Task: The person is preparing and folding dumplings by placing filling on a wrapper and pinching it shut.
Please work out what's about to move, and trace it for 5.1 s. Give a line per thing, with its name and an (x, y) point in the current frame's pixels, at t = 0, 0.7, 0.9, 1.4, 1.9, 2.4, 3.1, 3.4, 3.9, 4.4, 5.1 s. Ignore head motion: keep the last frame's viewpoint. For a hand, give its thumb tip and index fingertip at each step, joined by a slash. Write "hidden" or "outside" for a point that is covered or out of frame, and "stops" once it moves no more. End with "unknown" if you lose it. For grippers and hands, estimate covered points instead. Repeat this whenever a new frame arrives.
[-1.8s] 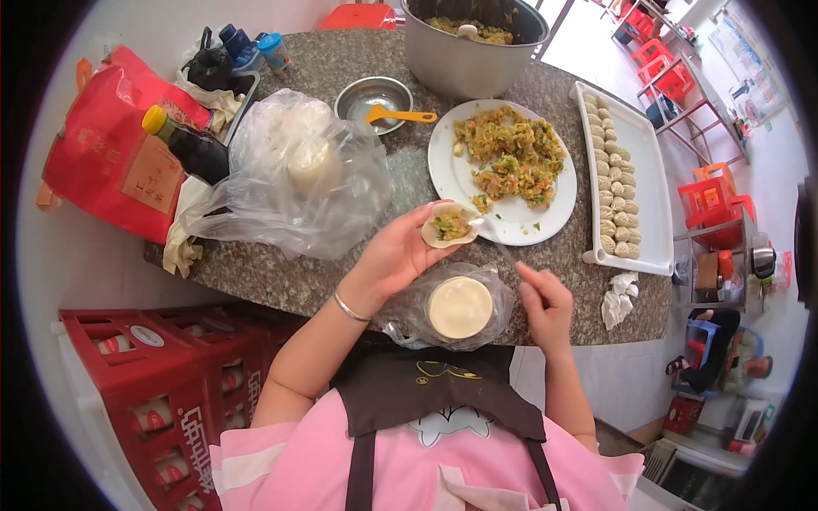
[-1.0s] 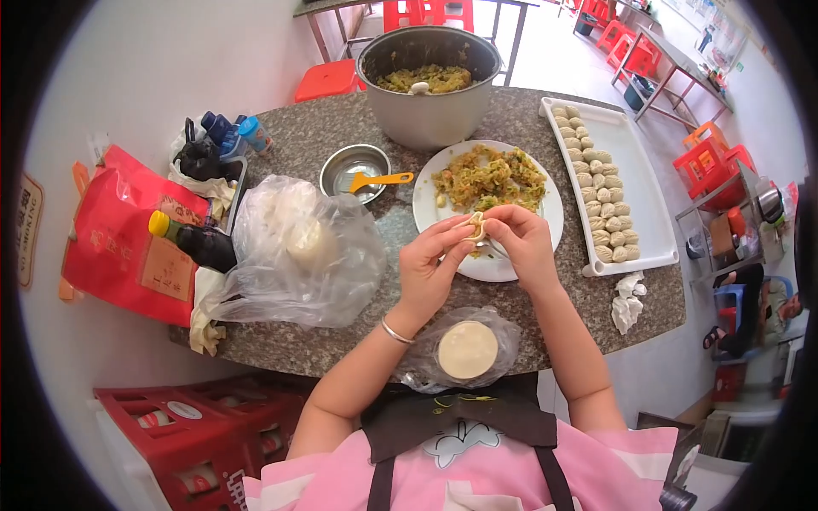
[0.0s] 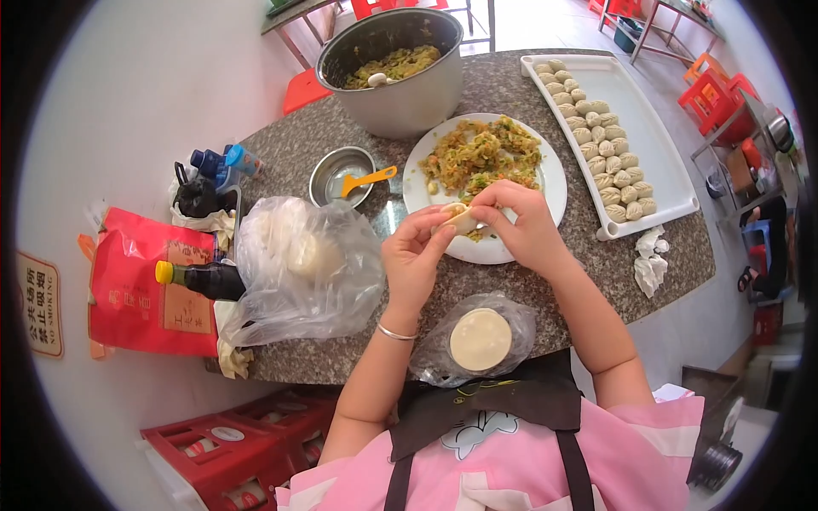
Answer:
dumpling wrapper with filling: (461, 218) (469, 228) (464, 227) (471, 231) (475, 234) (475, 238) (460, 237) (457, 237) (467, 234) (476, 240) (595, 102)
left hand: (449, 228)/(444, 212) (459, 237)/(457, 225) (456, 233)/(453, 222) (461, 235)/(460, 222) (463, 235)/(463, 223) (463, 235)/(462, 221) (450, 227)/(454, 219) (448, 226)/(449, 216) (446, 223)/(470, 211) (458, 223)/(470, 202) (461, 238)/(474, 222)
right hand: (476, 214)/(478, 211) (476, 221)/(478, 217) (473, 221)/(475, 218) (474, 222)/(478, 216) (475, 224)/(479, 217) (476, 222)/(478, 219) (463, 222)/(471, 218) (463, 224)/(471, 220) (485, 212)/(481, 207) (485, 260)/(472, 226) (594, 102)/(590, 99)

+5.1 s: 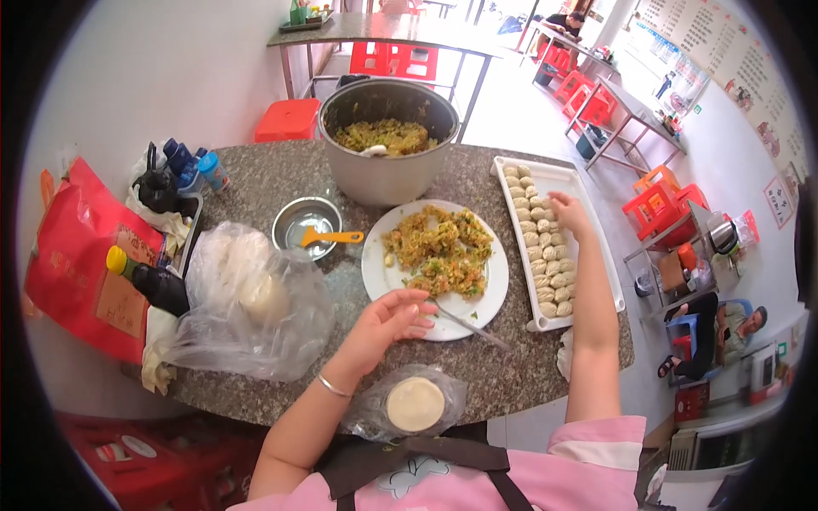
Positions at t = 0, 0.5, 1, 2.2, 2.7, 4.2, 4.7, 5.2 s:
metal spoon: (465, 324) (465, 324) (465, 324) (465, 324) (465, 324) (446, 315) (438, 313) (425, 338)
dumpling wrapper with filling: hidden (415, 397) (415, 398) (412, 394) (410, 396) (386, 347) (384, 349) (400, 331)
left hand: (412, 307)/(424, 294) (407, 375)/(411, 356) (402, 399)/(400, 379) (397, 404)/(398, 389) (394, 395)/(391, 383) (376, 343)/(388, 334) (376, 349)/(386, 334) (380, 320)/(405, 312)
right hand: (548, 205)/(544, 201) (433, 379)/(428, 367) (430, 379)/(428, 373) (427, 382)/(421, 374) (428, 395)/(420, 394) (474, 339)/(466, 323) (471, 336)/(462, 321) (461, 366)/(451, 350)

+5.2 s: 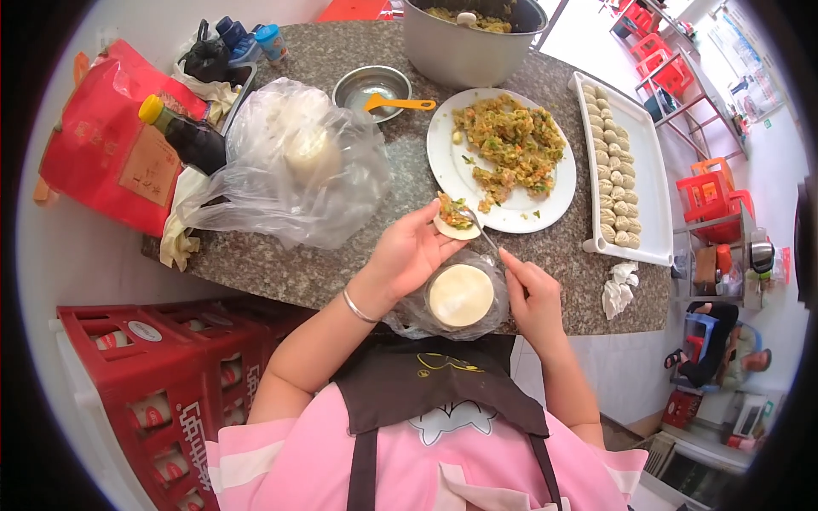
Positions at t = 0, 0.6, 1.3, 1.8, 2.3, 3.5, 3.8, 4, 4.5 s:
metal spoon: (483, 231) (495, 232) (521, 214) (540, 220) (566, 227) stops
dumpling wrapper with filling: (456, 220) (452, 228) (478, 172) (485, 169) (468, 160) (476, 181) (487, 186) (479, 183) (488, 187)
left hand: (438, 202)/(465, 201) (433, 209)/(458, 207) (480, 189)/(483, 158) (476, 184)/(475, 157) (456, 167)/(458, 153) (463, 181)/(462, 164) (473, 187)/(479, 172) (469, 183)/(470, 168) (477, 187)/(481, 177)
right hand: (512, 273)/(505, 253) (519, 283)/(516, 259) (539, 248)/(537, 229) (508, 174)/(504, 168) (489, 163)/(488, 157) (490, 179)/(491, 175) stops

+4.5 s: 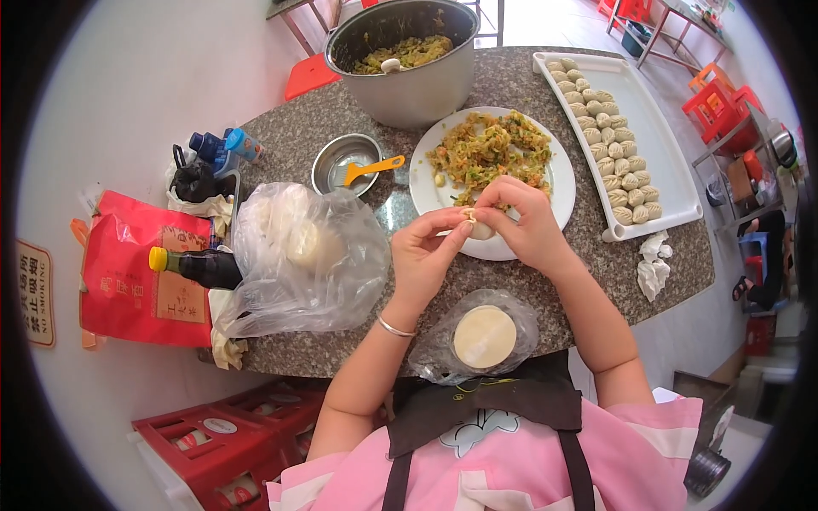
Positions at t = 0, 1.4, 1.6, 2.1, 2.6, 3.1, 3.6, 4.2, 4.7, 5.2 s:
metal spoon: (559, 251) (559, 251) (559, 251) (559, 251) (559, 251) (559, 251) (559, 251) (559, 251) (537, 242) (516, 245)
dumpling wrapper with filling: (478, 225) (475, 231) (471, 228) (462, 231) (480, 221) (480, 230) (601, 93) hidden hidden hidden
left hand: (468, 229)/(468, 217) (461, 226)/(462, 214) (457, 220)/(458, 210) (452, 221)/(453, 213) (457, 218)/(472, 204) (456, 212)/(480, 200) (459, 225)/(472, 210) (484, 288)/(486, 267) (470, 327)/(470, 309) (469, 327)/(469, 320)
right hand: (479, 218)/(481, 212) (475, 218)/(477, 214) (476, 213)/(480, 209) (467, 218)/(473, 214) (491, 200)/(490, 201) (481, 251)/(470, 209) (597, 94)/(595, 88) (591, 173)/(586, 153) (560, 268)/(560, 249) (530, 265)/(531, 233)

